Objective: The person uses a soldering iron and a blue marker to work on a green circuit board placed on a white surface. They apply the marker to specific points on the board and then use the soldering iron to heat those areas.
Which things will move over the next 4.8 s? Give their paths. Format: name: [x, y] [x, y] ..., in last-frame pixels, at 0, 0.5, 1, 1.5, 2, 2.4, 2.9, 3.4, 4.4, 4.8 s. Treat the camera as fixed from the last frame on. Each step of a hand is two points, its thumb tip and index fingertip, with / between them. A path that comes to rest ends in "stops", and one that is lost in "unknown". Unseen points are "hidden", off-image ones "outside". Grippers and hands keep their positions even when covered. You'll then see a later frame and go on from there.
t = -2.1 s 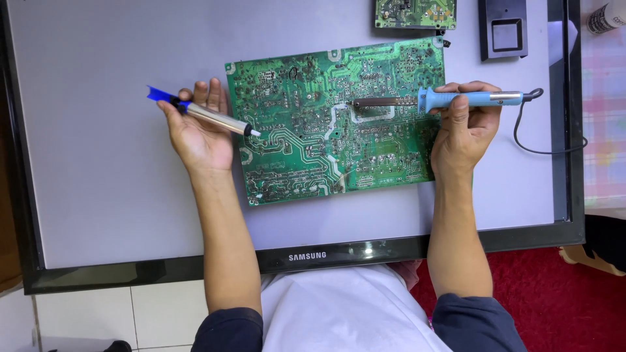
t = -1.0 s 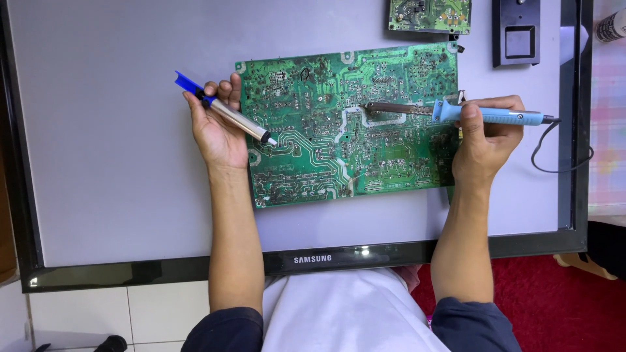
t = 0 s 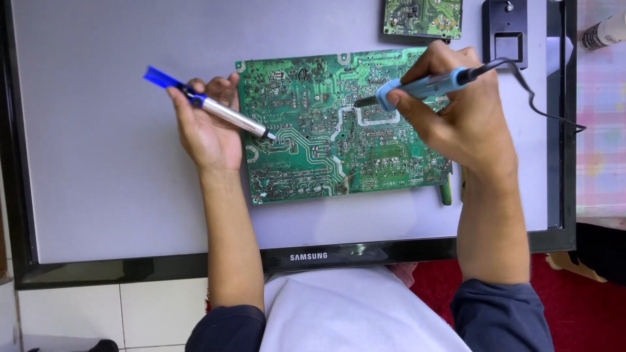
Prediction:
light blue soldering iron: [411, 91] [445, 93] [475, 114] [459, 109] [452, 116] [451, 117] [453, 116] [441, 109] [445, 108] [444, 113]
blue and silver desoldering pump: [212, 107] [305, 74] [356, 71] [310, 106] [319, 81] [345, 83] [373, 83] [291, 110] [296, 86] [340, 72]
left hand: [171, 92]/[201, 92] [326, 72]/[321, 60] [375, 81]/[375, 67] [292, 90]/[318, 124] [319, 77]/[337, 86] [345, 74]/[361, 86] [390, 94]/[390, 83] [256, 96]/[301, 121] [296, 77]/[313, 87] [346, 68]/[359, 77]
right hand: [385, 95]/[413, 93] [449, 76]/[466, 87] [484, 99]/[497, 108] [478, 96]/[486, 105] [473, 104]/[477, 114] [472, 105]/[476, 115] [473, 104]/[477, 113] [460, 97]/[463, 104] [466, 98]/[470, 108] [458, 109]/[466, 108]

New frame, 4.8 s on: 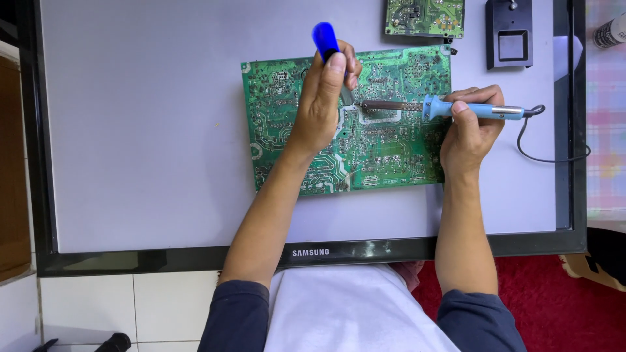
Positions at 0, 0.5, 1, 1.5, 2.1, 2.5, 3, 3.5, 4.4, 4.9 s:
light blue soldering iron: [444, 109] [453, 110] [467, 111] [469, 107] [462, 104] [455, 97] [460, 109] [508, 56] [501, 45] [429, 108]
blue and silver desoldering pump: [335, 66] [345, 64] [361, 77] [311, 97] [301, 83] [208, 110] [235, 149] [194, 118] [198, 144] [205, 161]
large green circuit board: [348, 120] [348, 120] [348, 120] [348, 120] [348, 120] [348, 120] [350, 124] [342, 94] [348, 97] [320, 117]
left hand: [340, 62]/[355, 71] [349, 60]/[364, 71] [386, 90]/[381, 71] [290, 88]/[321, 111] [295, 72]/[315, 79] [223, 84]/[211, 87] [256, 134]/[251, 130] [214, 87]/[215, 95] [222, 126]/[223, 108] [227, 150]/[222, 128]
right hand: [458, 104]/[465, 103] [471, 101]/[477, 104] [490, 101]/[496, 108] [496, 97]/[497, 105] [489, 95]/[487, 103] [480, 95]/[470, 92] [486, 108]/[478, 108] [562, 48]/[528, 54] [541, 34]/[521, 37] [455, 107]/[446, 105]

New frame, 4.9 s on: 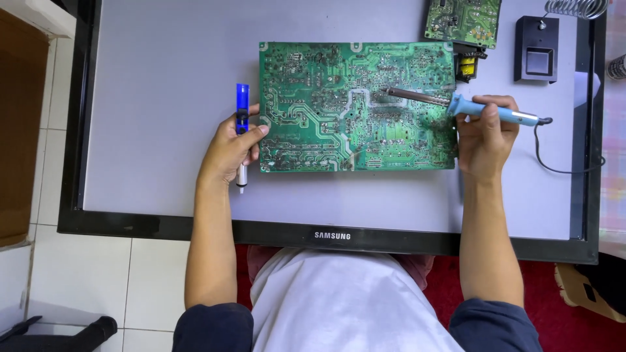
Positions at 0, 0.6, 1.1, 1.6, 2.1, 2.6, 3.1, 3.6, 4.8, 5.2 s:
light blue soldering iron: [466, 107] [487, 108] [433, 64] [407, 76] [395, 110] [375, 131] [376, 133] [383, 137] [392, 116] [394, 116]
blue and silver desoldering pump: [242, 137] [260, 144] [258, 105] [261, 111] stops
large green circuit board: [358, 107] [375, 110] stops
left hand: [266, 128]/[261, 108] [288, 139]/[282, 124] [280, 94]/[277, 82] [286, 101]/[281, 87] [286, 99]/[280, 87] [288, 98]/[281, 82] stops
right hand: [492, 106]/[482, 105] [520, 102]/[505, 107] [452, 47]/[451, 55] [420, 70]/[423, 69] [404, 111]/[401, 108] [381, 139]/[381, 136] [384, 139]/[384, 134] [393, 138]/[393, 139] [404, 115]/[404, 120] [404, 117]/[404, 122]

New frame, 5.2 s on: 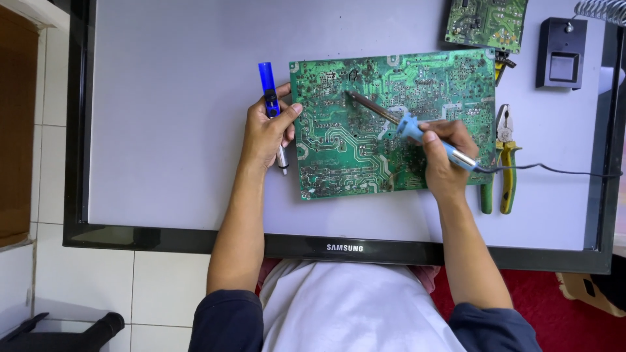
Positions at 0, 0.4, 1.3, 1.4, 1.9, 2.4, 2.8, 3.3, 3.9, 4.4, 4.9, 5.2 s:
light blue soldering iron: [413, 128] [410, 125] [422, 126] [423, 123] [419, 123] [435, 116] [428, 113] [423, 124] [405, 119] [410, 73] [425, 112] [424, 110]
left hand: [300, 106]/[292, 88] [300, 106]/[292, 89] [300, 106]/[292, 87] [300, 106]/[292, 87] [300, 106]/[293, 88] [299, 107]/[294, 92] [300, 106]/[295, 91] [300, 105]/[293, 88] [301, 106]/[296, 110] [300, 106]/[293, 89] stops
right hand: [425, 131]/[423, 134] [426, 125]/[426, 131] [438, 123]/[439, 129] [440, 120]/[440, 127] [434, 121]/[433, 126] [453, 112]/[451, 116] [447, 108]/[444, 113] [443, 119]/[442, 125] [405, 129]/[402, 130] [419, 43]/[422, 74] [448, 94]/[440, 112] [438, 95]/[440, 106]

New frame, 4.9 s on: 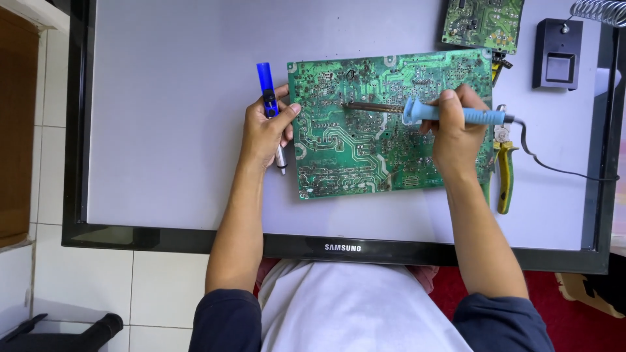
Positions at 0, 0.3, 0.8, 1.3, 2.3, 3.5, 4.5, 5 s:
light blue soldering iron: [422, 111] [421, 110] [429, 101] [421, 102] [381, 85] [439, 78] [446, 80] [440, 82]
right hand: [444, 93]/[437, 112] [435, 95]/[437, 106] [445, 90]/[439, 91] [425, 94]/[427, 90] [370, 90]/[368, 90] [455, 59]/[456, 72] [473, 56]/[464, 71] [464, 60]/[459, 74]

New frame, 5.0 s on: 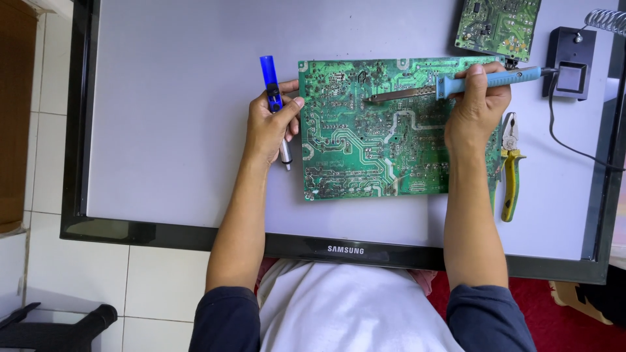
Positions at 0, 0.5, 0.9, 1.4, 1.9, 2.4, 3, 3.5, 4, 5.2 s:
light blue soldering iron: [452, 86] [442, 69] [397, 58] [417, 44] [421, 69] [441, 65] [447, 82] [450, 88] [450, 89] [448, 96]
blue and silver desoldering pump: [277, 113] [277, 112] [278, 111] [277, 112] [277, 112] [276, 113] [223, 94] [283, 64] [325, 54] [347, 56]
left hand: [302, 100]/[299, 85] [302, 100]/[299, 86] [303, 100]/[298, 84] [302, 100]/[299, 84] [301, 100]/[298, 84] [300, 100]/[298, 83] [208, 74]/[222, 75] [277, 54]/[287, 53] [341, 44]/[327, 38] [362, 57]/[359, 45]
right hand: [478, 66]/[472, 79] [439, 56]/[447, 61] [389, 55]/[394, 53] [421, 10]/[430, 9] [405, 58]/[416, 62] [444, 38]/[451, 61] [462, 59]/[460, 80] [470, 66]/[464, 87] [470, 71]/[465, 89] [463, 82]/[466, 92]

